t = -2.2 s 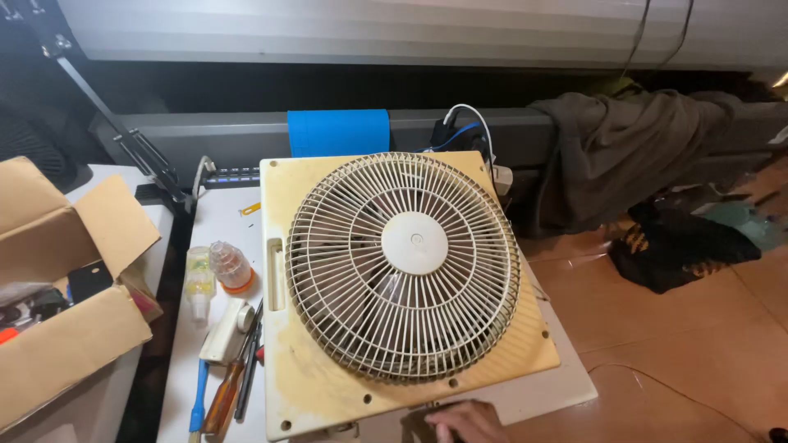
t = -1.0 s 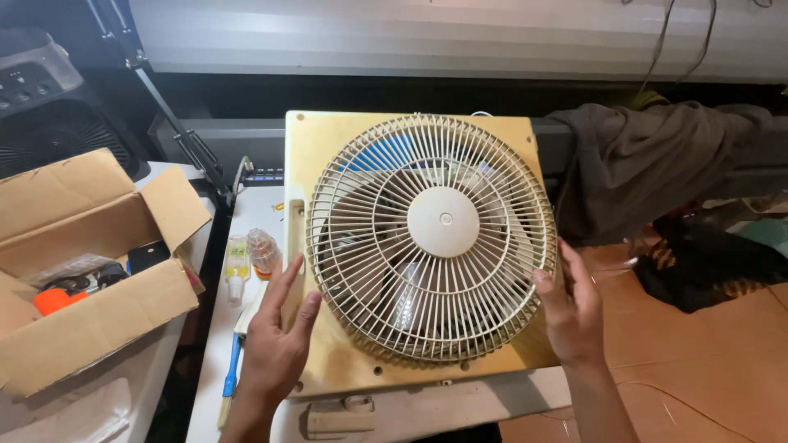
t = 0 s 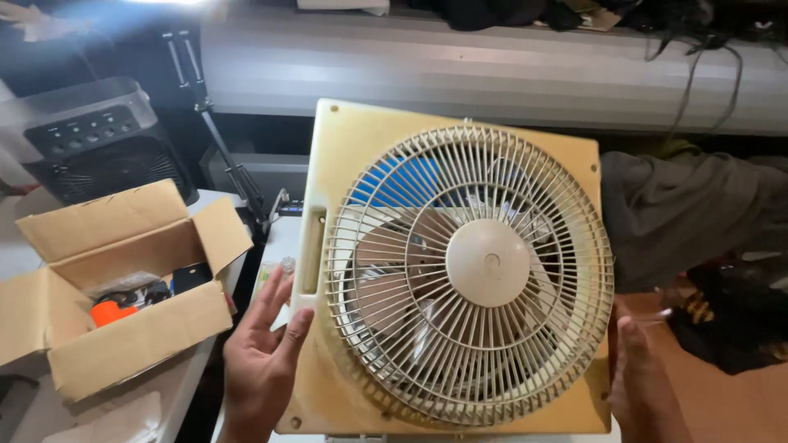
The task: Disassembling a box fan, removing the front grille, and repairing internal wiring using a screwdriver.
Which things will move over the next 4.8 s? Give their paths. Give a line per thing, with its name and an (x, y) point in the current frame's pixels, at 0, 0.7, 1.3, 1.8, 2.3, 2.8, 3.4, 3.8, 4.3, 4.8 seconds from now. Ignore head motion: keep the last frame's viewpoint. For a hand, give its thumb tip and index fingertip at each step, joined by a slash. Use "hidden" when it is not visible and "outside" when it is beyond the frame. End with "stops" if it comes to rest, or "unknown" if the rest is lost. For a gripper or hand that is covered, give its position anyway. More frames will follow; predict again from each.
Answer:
cream square fan grille cover: (458, 271) (470, 276) (475, 160) (450, 75) (409, 101) (403, 115) (396, 105) (390, 117) (388, 121) (390, 130)
brown fan blade rotor: hidden hidden (433, 299) (433, 299) (433, 299) (433, 299) (433, 299) (433, 299) (433, 299) (431, 276)
left hand: (309, 312)/(282, 268) (307, 220)/(289, 187) (341, 182)/(338, 170) (335, 89)/(332, 82) (307, 119)/(307, 116) (323, 126)/(307, 116) (315, 126)/(297, 112) (313, 133)/(294, 122) (318, 143)/(285, 121) (446, 293)/(444, 247)
right hand: (622, 316)/(590, 282) (712, 249)/(637, 218) (614, 191)/(647, 150) (540, 134)/(562, 106) (494, 150)/(510, 121) (481, 176)/(501, 142) (477, 187)/(490, 149) (463, 188)/(473, 161) (469, 203)/(471, 184) (456, 296)/(451, 264)

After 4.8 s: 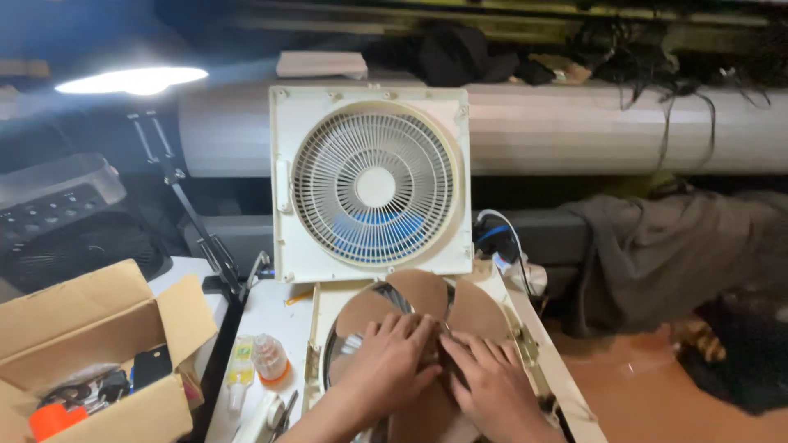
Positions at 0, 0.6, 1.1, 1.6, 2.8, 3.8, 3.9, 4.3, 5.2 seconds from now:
brown fan blade rotor: (425, 335) (417, 337) (427, 330) (422, 341) (433, 347) stops
left hand: (437, 371)/(433, 318) (428, 371)/(425, 325) (402, 351)/(394, 312) (433, 388)/(415, 325) (440, 373)/(417, 320) (384, 354)/(379, 360) (385, 366)/(385, 354) (389, 365)/(380, 343) (373, 343)/(359, 366)
right hand: (449, 373)/(441, 336) (455, 380)/(448, 347) (460, 376)/(451, 346) (468, 376)/(458, 355) (423, 335)/(422, 328) (489, 410)/(486, 382) (490, 413)/(492, 381) (517, 389)/(524, 365) (524, 387)/(528, 391)

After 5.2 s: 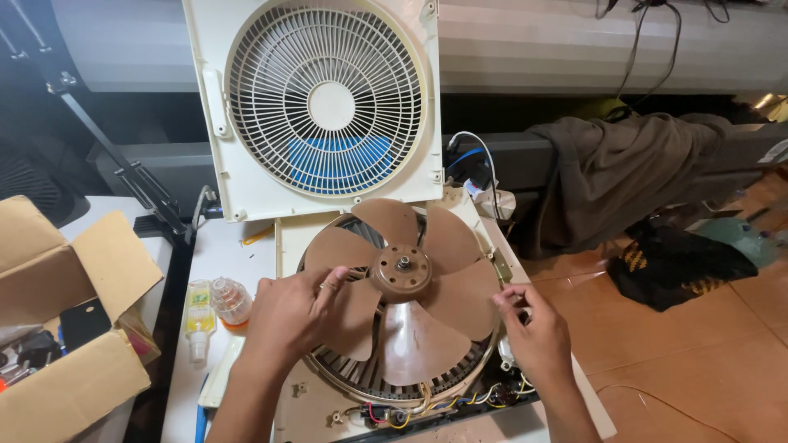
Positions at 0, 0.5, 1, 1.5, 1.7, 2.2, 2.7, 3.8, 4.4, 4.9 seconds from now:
left hand: (344, 271)/(330, 297) (326, 264)/(317, 248) (320, 266)/(311, 292) (322, 263)/(323, 258) (329, 265)/(327, 262) (311, 261)/(303, 291) (330, 269)/(322, 254) (370, 312)/(373, 286) (372, 304)/(368, 273) (377, 302)/(368, 271)
right hand: (497, 300)/(500, 303) (482, 306)/(494, 270) (471, 314)/(484, 272) (474, 329)/(480, 315) (482, 313)/(490, 292) (486, 314)/(489, 293) (395, 280)/(401, 248) (402, 267)/(399, 255) stops

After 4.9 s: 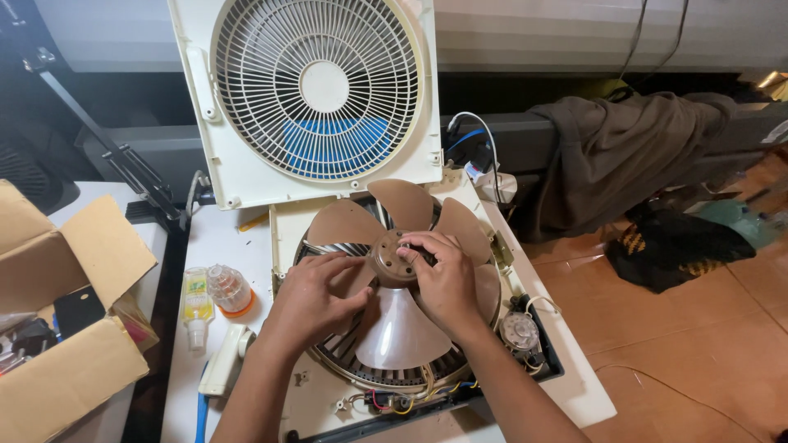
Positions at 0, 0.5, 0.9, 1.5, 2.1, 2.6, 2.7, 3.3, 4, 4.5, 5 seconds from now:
left hand: (376, 290)/(365, 259) (377, 294)/(367, 265) (377, 297)/(364, 269) (373, 298)/(359, 271) (373, 296)/(356, 269) (373, 297)/(358, 270) (373, 297)/(358, 270) (377, 298)/(362, 272) (371, 288)/(360, 279) (367, 317)/(352, 323) (344, 283)/(347, 266)
right hand: (399, 249)/(399, 246) (403, 253)/(403, 242) (407, 258)/(407, 244) (372, 414)/(364, 386) (371, 406)/(366, 380) (386, 412)/(381, 375) (387, 413)/(386, 378) (383, 408)/(386, 395) (395, 407)/(399, 388) (460, 361)/(469, 328) (453, 370)/(460, 330)

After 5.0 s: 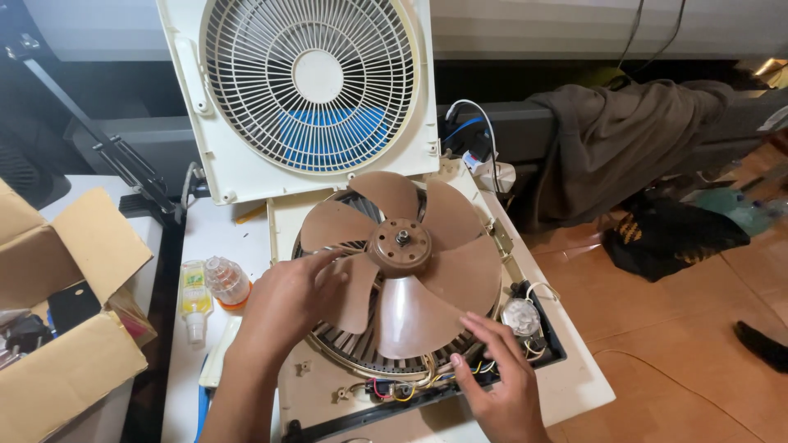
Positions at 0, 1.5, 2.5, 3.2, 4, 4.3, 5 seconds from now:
red-handled screwdriver: hidden hidden (259, 373) (259, 373) (262, 376) (251, 391) (189, 426)
left hand: (345, 274)/(347, 257) (361, 275)/(351, 260) (252, 403)/(256, 383) (233, 424)/(221, 398) (269, 389)/(256, 371) (250, 401)/(238, 388) (209, 427)/(205, 400)
right hand: (455, 359)/(461, 320) (432, 371)/(436, 366) (437, 371)/(435, 353) (412, 408)/(411, 364) (423, 405)/(422, 365) (418, 407)/(418, 365) (395, 412)/(398, 369)

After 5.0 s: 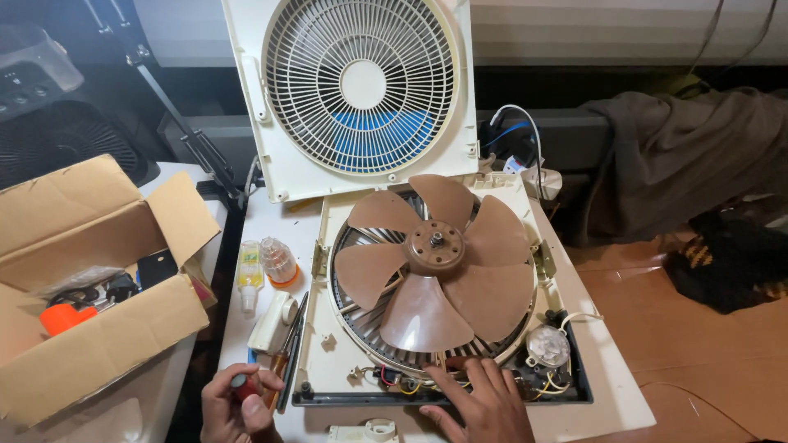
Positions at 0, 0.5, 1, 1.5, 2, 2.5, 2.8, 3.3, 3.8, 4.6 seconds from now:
brown fan blade rotor: (435, 246) (435, 246) (435, 246) (435, 246) (435, 246) (435, 246) (435, 246) (435, 246) (435, 246) (442, 227)
box fan housing with wiring: (435, 289) (440, 291) (448, 287) (448, 287) (448, 287) (448, 287) (448, 287) (448, 287) (448, 287) (453, 270)
red-handled screwdriver: (244, 388) outside (315, 436) (256, 372) (257, 371) (239, 372) (211, 371) (221, 362) (284, 393) (258, 381)
white plastic fan foot: (363, 433) outside (351, 411) (308, 217) (282, 205) (281, 221) (286, 224) (286, 232) (288, 239) (288, 239)
left hand: (260, 392)/(258, 368) outside/(366, 429) (349, 442)/(334, 403) (270, 352)/(273, 357) (268, 353)/(268, 357) (249, 353)/(252, 358) (218, 350)/(228, 353) (229, 344)/(234, 343) (290, 375)/(296, 351) (283, 362)/(295, 327)
right hand: (425, 407)/(431, 366) (425, 411)/(428, 362) (361, 424)/(361, 380) (331, 233)/(328, 218) (286, 199)/(304, 202) (290, 229)/(300, 210) (290, 236)/(305, 215) (292, 234)/(307, 224) (397, 430)/(379, 374) (429, 367)/(403, 347)

